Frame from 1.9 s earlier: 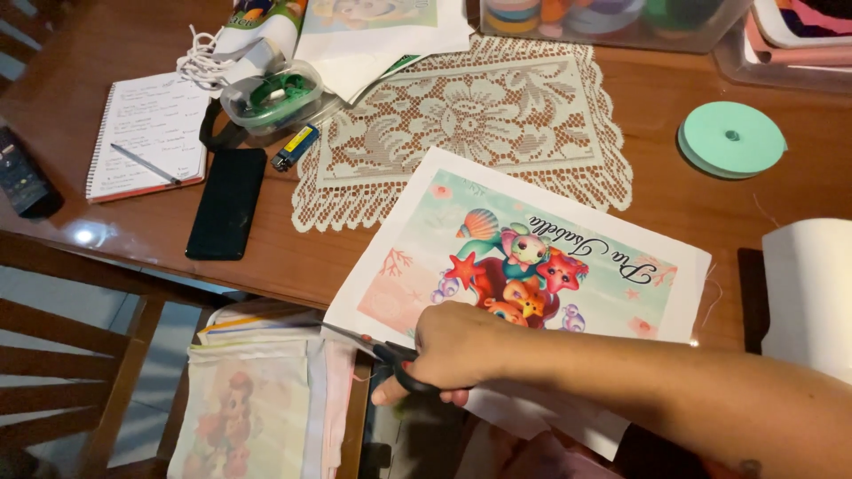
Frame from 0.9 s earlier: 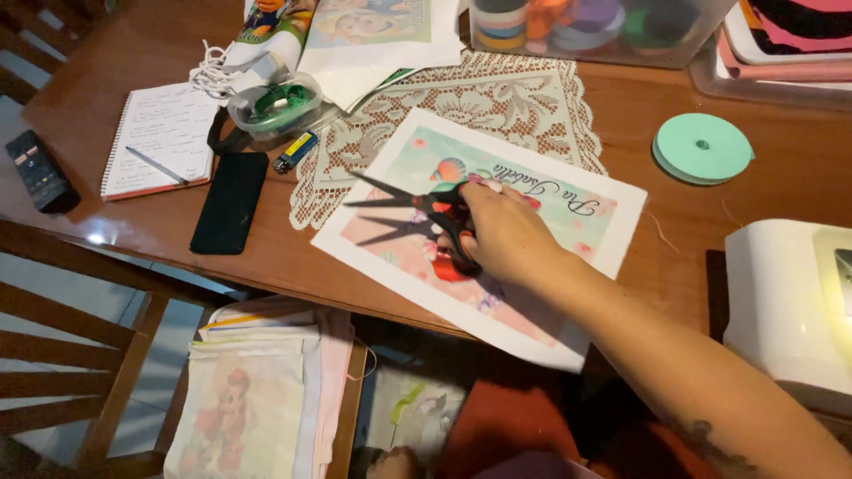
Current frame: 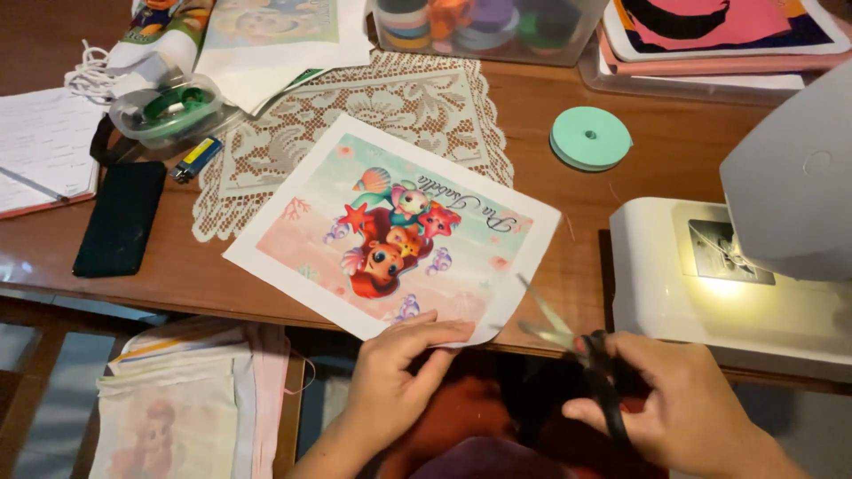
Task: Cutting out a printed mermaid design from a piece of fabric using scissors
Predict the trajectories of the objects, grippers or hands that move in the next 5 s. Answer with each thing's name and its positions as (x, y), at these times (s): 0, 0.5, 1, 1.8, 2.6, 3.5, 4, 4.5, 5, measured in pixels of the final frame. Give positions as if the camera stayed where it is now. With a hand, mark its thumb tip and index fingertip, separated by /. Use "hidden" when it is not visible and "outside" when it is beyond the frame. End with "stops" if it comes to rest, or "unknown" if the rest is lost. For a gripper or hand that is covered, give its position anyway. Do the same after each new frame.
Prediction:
black-handled scissors: (580, 349) (507, 368) (503, 366) (511, 380) (513, 379) (602, 431) (618, 422) (564, 398) (481, 341)
mermaid print fabric with the name Pia Isabella: (393, 233) (409, 264) (410, 265) (414, 286) (419, 294) (421, 291) (393, 225) (398, 225) (406, 256)
left hand: (452, 347)/(467, 337) (453, 371)/(463, 369) (448, 371)/(458, 368) (458, 385)/(457, 381) (463, 388)/(451, 386) (416, 320)/(400, 290) (457, 330)/(465, 233) (406, 345)/(441, 329) (419, 353)/(431, 345)
right hand: (571, 416)/(580, 357) (527, 423)/(564, 373) (522, 420)/(560, 377) (533, 431)/(577, 390) (543, 424)/(585, 383) (597, 450)/(635, 461) (634, 434)/(632, 452) (614, 419)/(617, 379) (508, 379)/(532, 333)

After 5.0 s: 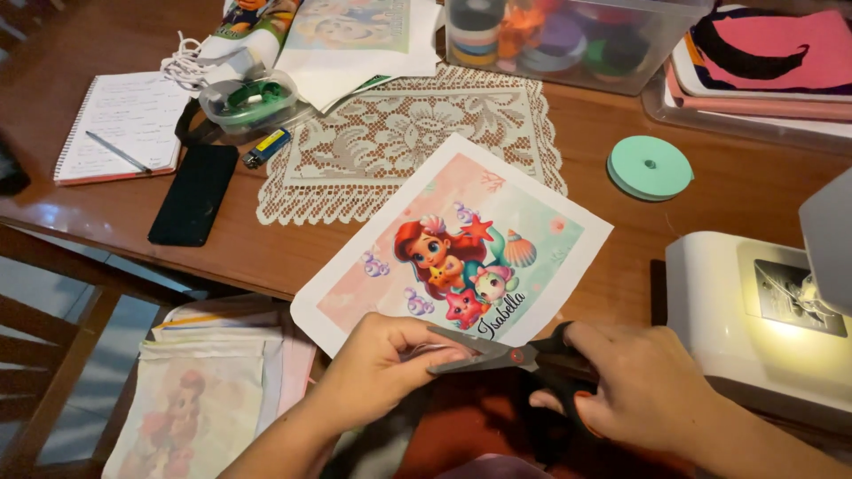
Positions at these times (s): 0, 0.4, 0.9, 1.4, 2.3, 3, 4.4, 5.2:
black-handled scissors: (516, 357) (507, 358) (521, 363) (521, 369) (525, 379) (519, 378) (610, 435) (618, 440)
mermaid print fabric with the name Pia Isabella: (453, 263) (453, 266) (451, 274) (453, 280) (452, 290) (451, 294) (418, 224) (435, 242)
left hand: (461, 358)/(473, 352) (481, 372)/(502, 354) (464, 378)/(471, 376) (473, 383)/(481, 377) (472, 396)/(467, 392) (476, 395)/(459, 403) (375, 229)/(378, 200) (452, 307)/(468, 255)
right hand: (541, 398)/(569, 355) (530, 398)/(578, 366) (545, 400)/(577, 378) (545, 412)/(592, 385) (557, 421)/(595, 391) (554, 413)/(601, 381) (642, 463)/(635, 458) (630, 468)/(629, 464)

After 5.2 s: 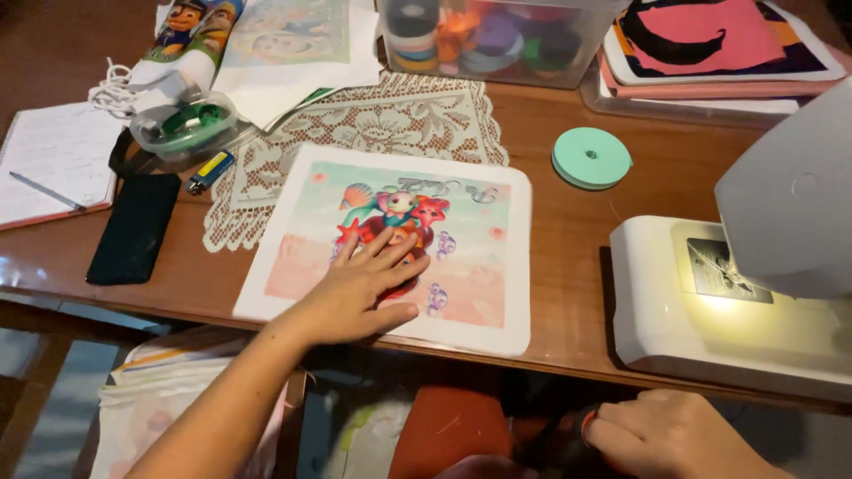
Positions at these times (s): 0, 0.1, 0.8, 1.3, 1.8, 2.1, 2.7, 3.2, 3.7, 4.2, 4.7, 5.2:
black-handled scissors: (586, 424) (589, 425) (594, 409) (541, 376) (465, 349) (459, 352) (472, 360) (475, 362) (479, 365) (490, 365) (577, 404) (587, 402)
mermaid print fabric with the name Pia Isabella: (393, 249) (386, 243) (380, 236) (376, 241) (378, 259) (382, 263) (383, 268) (390, 276) (393, 284) (396, 284) (404, 256) (404, 235)
left hand: (416, 312)/(428, 258) (426, 273)/(408, 227) (425, 408)/(417, 277) (404, 354)/(429, 344) (412, 360)/(421, 355) (413, 367)/(421, 361) (415, 374)/(427, 364) (419, 383)/(421, 372) (429, 389)/(423, 382) (434, 390)/(423, 382) (423, 324)/(443, 281) (408, 317)/(419, 273)
right hand: (599, 451)/(598, 447) (600, 443)/(608, 448) (603, 429)/(615, 432) (562, 411)/(587, 370) (484, 394)/(516, 347) (479, 397)/(513, 353) (493, 394)/(527, 368) (501, 393)/(539, 371) (515, 390)/(545, 359) (544, 363)/(567, 360) (604, 413)/(589, 415) (620, 460)/(593, 410)

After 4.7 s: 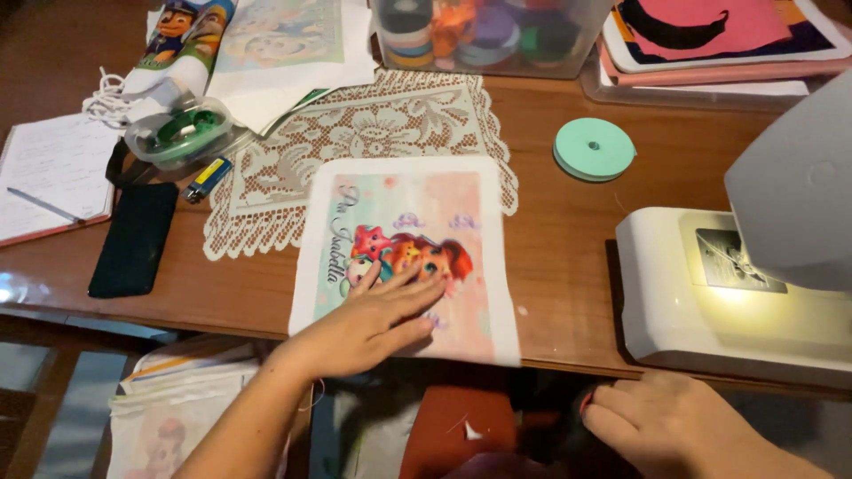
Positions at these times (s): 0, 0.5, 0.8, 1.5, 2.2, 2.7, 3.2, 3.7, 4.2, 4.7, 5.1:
black-handled scissors: (586, 403) (596, 400) (597, 408) (561, 418) (494, 349) (478, 348) (486, 352) (489, 360) (494, 364) (492, 364) (577, 429)
mermaid print fabric with the name Pia Isabella: (405, 259) (401, 239) (390, 241) (391, 238) (395, 250) (399, 253) (400, 255) (401, 264) (404, 271) (404, 275) (405, 278)
left hand: (426, 328)/(445, 284) (411, 322)/(420, 276) (446, 421)/(480, 331) (436, 357)/(458, 348) (434, 354)/(445, 347) (432, 355)/(438, 348) (440, 361)/(446, 351) (443, 375)/(426, 380) (443, 382)/(439, 368) (452, 382)/(440, 377) (449, 409)/(447, 395)
right hand: (614, 412)/(599, 414) (631, 457)/(602, 408) (588, 448)/(616, 425) (635, 424)/(599, 395) (515, 392)/(548, 353) (499, 385)/(528, 345) (510, 382)/(553, 365) (516, 398)/(561, 369) (525, 395)/(564, 366) (528, 389)/(570, 366) (576, 458)/(607, 460)

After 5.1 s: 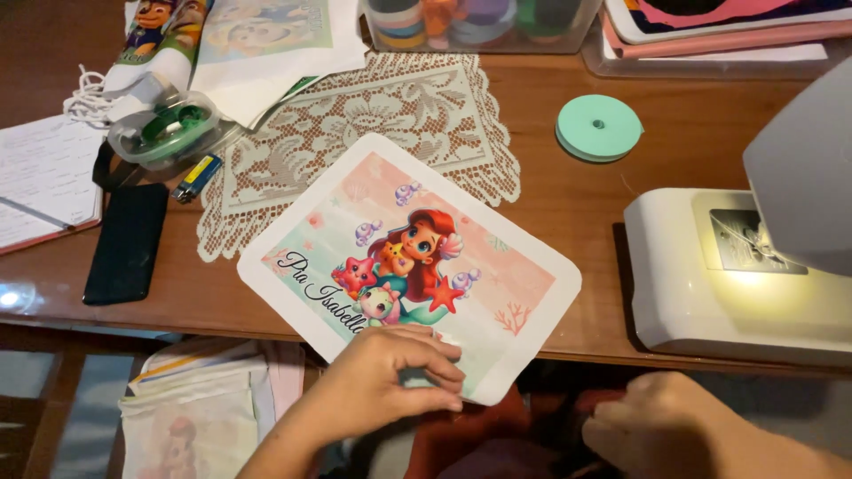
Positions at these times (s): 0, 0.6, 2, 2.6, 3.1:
black-handled scissors: (592, 419) (503, 253) (433, 153) (417, 115) (410, 111)
mermaid print fabric with the name Pia Isabella: (409, 270) (397, 260) (408, 237) (414, 240) (414, 240)
left hand: (461, 406)/(458, 391) (371, 189)/(342, 170) (421, 219)/(416, 169) (158, 234)/(99, 220) (162, 227)/(100, 207)
right hand: (593, 450)/(625, 451) (555, 297)/(556, 249) (502, 215)/(503, 162) (452, 121)/(450, 112) (424, 95)/(431, 101)

